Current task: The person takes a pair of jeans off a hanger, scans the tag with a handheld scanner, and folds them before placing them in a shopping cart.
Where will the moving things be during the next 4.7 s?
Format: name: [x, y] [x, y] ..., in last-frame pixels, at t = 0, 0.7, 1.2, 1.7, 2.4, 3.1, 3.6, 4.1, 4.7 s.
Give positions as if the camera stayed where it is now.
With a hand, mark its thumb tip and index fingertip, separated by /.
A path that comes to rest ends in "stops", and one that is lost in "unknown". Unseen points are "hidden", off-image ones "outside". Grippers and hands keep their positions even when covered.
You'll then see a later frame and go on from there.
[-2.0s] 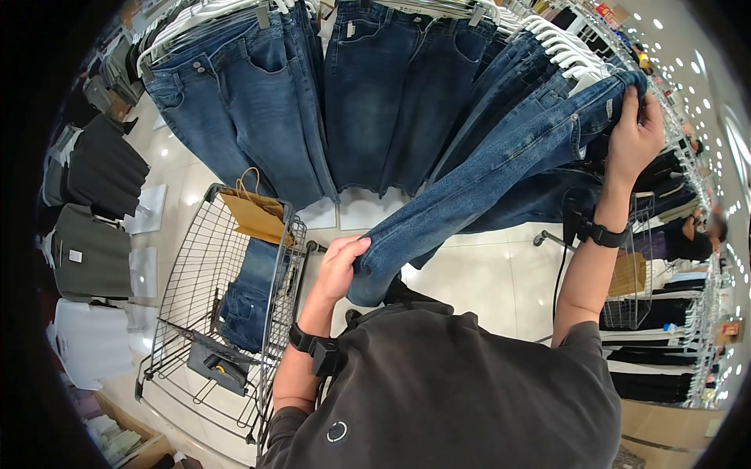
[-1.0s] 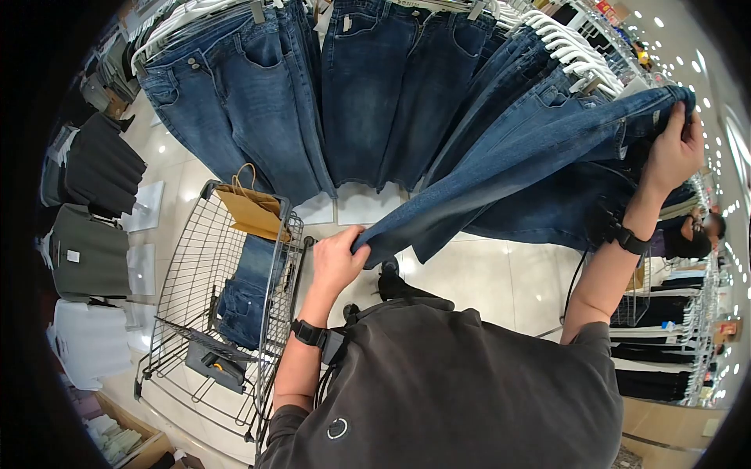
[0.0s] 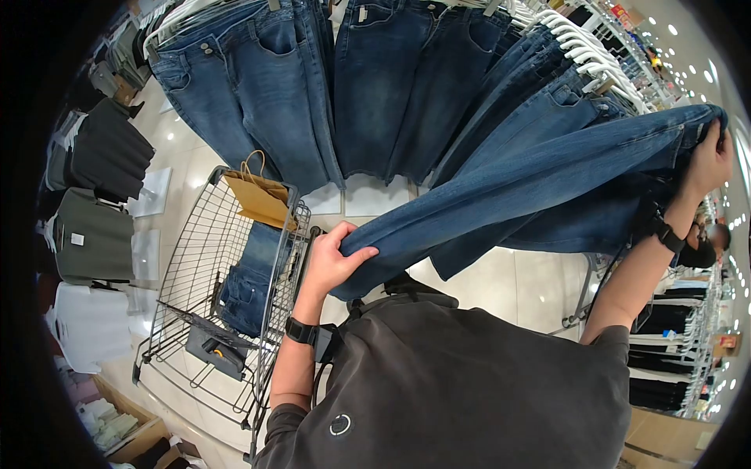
blue denim jeans with white tag: [534, 182] [537, 184] [527, 185] [538, 169] [424, 232] [327, 254] [364, 246] [412, 244] [391, 237]
left hand: [373, 246]/[359, 237] [350, 247]/[337, 249] [339, 256]/[335, 253] [313, 242]/[313, 241] [418, 226]/[405, 197] [291, 261]/[304, 239] [296, 283]/[276, 254] [309, 285]/[307, 273] [303, 275]/[294, 262]
right hand: [715, 120]/[714, 120] [727, 132]/[729, 136] [723, 133]/[725, 138] [714, 125]/[715, 124] [429, 194]/[437, 140] [423, 241]/[422, 213] [468, 195]/[459, 197] [496, 189]/[485, 191] [479, 183]/[474, 192]

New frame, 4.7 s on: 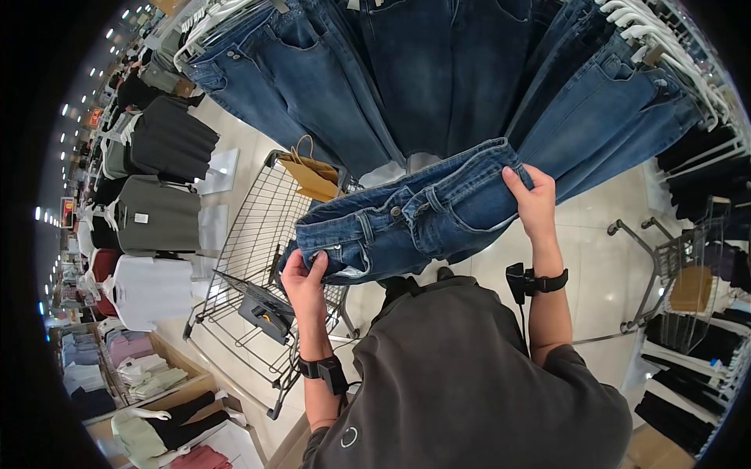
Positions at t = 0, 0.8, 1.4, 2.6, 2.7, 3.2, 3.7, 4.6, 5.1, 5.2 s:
blue denim jeans with white tag: [405, 223] [415, 248] [425, 265] [312, 251] [310, 251] [400, 245] [394, 248] [426, 229] [408, 234] [408, 238]
left hand: [323, 254]/[317, 242] [316, 243]/[327, 231] [412, 243]/[411, 233] [172, 269]/[192, 244] [180, 263]/[199, 240] [383, 210]/[389, 218] [377, 217]/[384, 219] [412, 266]/[394, 239] [365, 225]/[374, 223] [356, 223]/[369, 217]
right hand: [504, 168]/[501, 177] [453, 193]/[453, 195] [413, 225]/[410, 209] [491, 216]/[491, 210] [499, 211]/[501, 207] [415, 256]/[408, 209] [405, 244]/[399, 225] [453, 187]/[428, 186] [435, 216]/[431, 193] [449, 201]/[443, 193]

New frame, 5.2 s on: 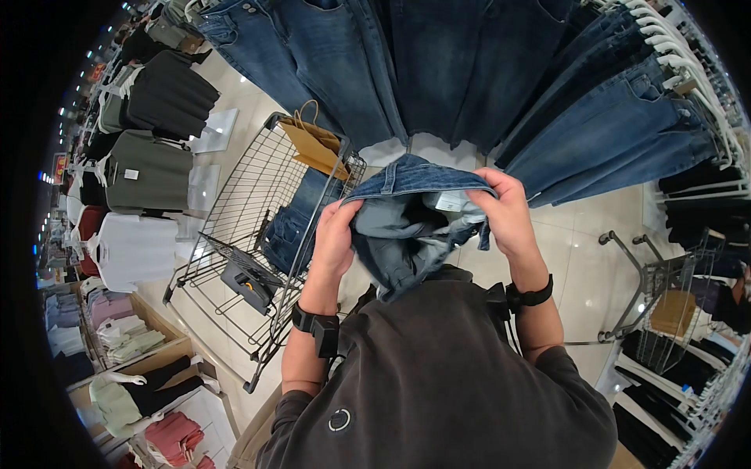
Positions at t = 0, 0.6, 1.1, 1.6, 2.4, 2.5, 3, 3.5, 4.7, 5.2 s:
blue denim jeans with white tag: [413, 223] [403, 226] [403, 226] [388, 210] [397, 194] [400, 194] [432, 182] [446, 181] [426, 197] [438, 229]
left hand: [358, 200]/[373, 195] [348, 189]/[365, 186] [352, 182]/[371, 178] [322, 167]/[342, 159] [306, 180]/[327, 173] [309, 179]/[330, 174] [402, 224]/[412, 227] [396, 221]/[400, 199] [374, 224]/[381, 192] [392, 232]/[395, 226]
right hand: [463, 189]/[458, 180] [458, 180]/[443, 178] [456, 189]/[464, 160] [449, 237]/[464, 215] [489, 183]/[460, 180] [492, 184]/[467, 183] [494, 180]/[459, 171] [519, 202]/[494, 182] [478, 222]/[472, 221] [470, 208]/[485, 172]

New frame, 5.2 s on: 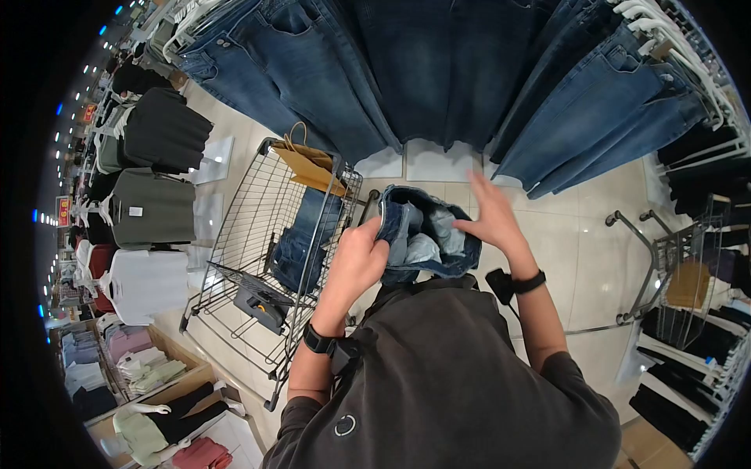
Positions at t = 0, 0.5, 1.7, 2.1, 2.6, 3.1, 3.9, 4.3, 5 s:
blue denim jeans with white tag: [425, 234] [410, 238] [498, 197] [444, 224] [362, 181] [364, 187] [417, 234] [414, 255] [355, 245]
left hand: [380, 243]/[382, 236] [324, 248]/[330, 219] [430, 290]/[426, 218] [435, 233]/[425, 181] [365, 190]/[360, 173] [352, 180]/[351, 170] [378, 228]/[383, 217] [275, 288]/[272, 282] [266, 303]/[245, 307]
right hand: [459, 209]/[469, 172] [483, 189]/[472, 180] [574, 195]/[591, 137] [483, 223]/[453, 171] [471, 216]/[467, 154] [440, 218]/[428, 218] [498, 191]/[473, 182] [485, 182]/[460, 178] [430, 217]/[418, 201]

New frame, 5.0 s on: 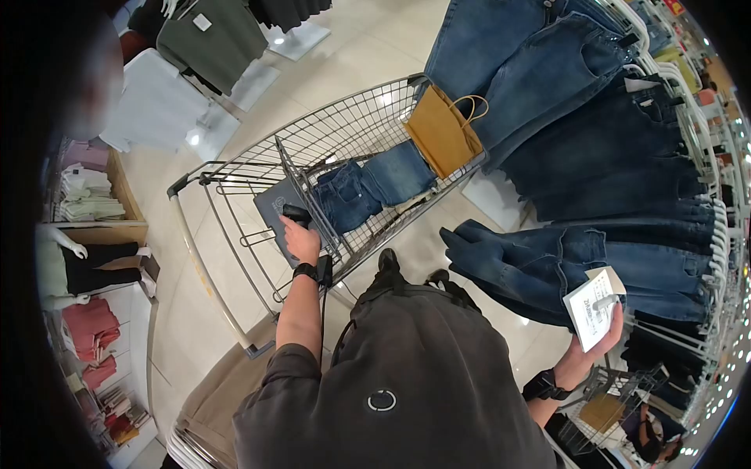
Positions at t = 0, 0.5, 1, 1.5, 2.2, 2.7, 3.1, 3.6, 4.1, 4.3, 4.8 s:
blue denim jeans with white tag: [522, 270] [509, 281] [600, 288] [600, 301] [579, 298] [596, 291] [600, 307] [601, 311] [521, 303] [508, 294] [512, 291]
black handheld barcode scanner: [297, 217] [282, 216] [531, 331] [538, 314] [570, 280] [544, 327] [546, 328] [552, 330] [448, 246] [289, 211] [293, 230]
left hand: [311, 230]/[281, 218] [292, 219]/[283, 208] [529, 375]/[540, 306] [538, 356]/[541, 290] [559, 310]/[576, 253] [539, 360]/[548, 302] [539, 360]/[551, 304] [542, 361]/[560, 307] [451, 274]/[425, 214] [310, 226]/[263, 202] [306, 244]/[275, 223]
right hand: [618, 307]/[609, 289] [598, 286]/[595, 278] [591, 295]/[584, 299] [589, 301]/[584, 298] [581, 307]/[572, 302] [587, 294]/[580, 292] [594, 296]/[586, 295] [595, 299]/[588, 297] [583, 293]/[579, 287] [582, 291]/[576, 284] [585, 293]/[580, 291]

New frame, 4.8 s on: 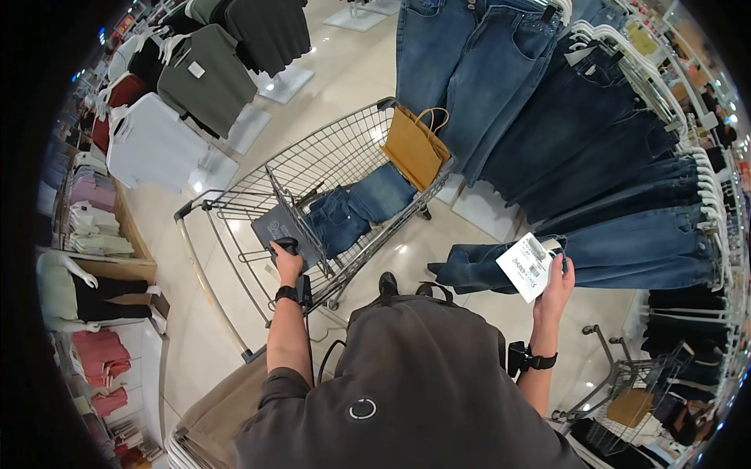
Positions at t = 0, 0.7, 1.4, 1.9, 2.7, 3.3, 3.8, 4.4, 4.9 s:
blue denim jeans with white tag: [483, 267] [497, 277] [558, 251] [519, 233] [509, 240] [599, 280] [577, 314] [583, 301] [628, 314]
black handheld barcode scanner: [286, 246] [297, 248] [352, 266] stops
left hand: [299, 258]/[270, 241] [283, 230]/[266, 215] [513, 273]/[517, 238] [484, 222]/[481, 170] [440, 216]/[448, 169] [456, 217]/[446, 168] [500, 279]/[516, 252] [500, 244]/[501, 229] [523, 213]/[517, 180]
right hand: [559, 255]/[554, 255] [555, 262]/[549, 264] [516, 251]/[531, 244] [558, 281]/[588, 267] [595, 245]/[589, 241] [627, 297]/[646, 292] [642, 306]/[660, 305] [655, 308]/[664, 310] [671, 396]/[673, 370]

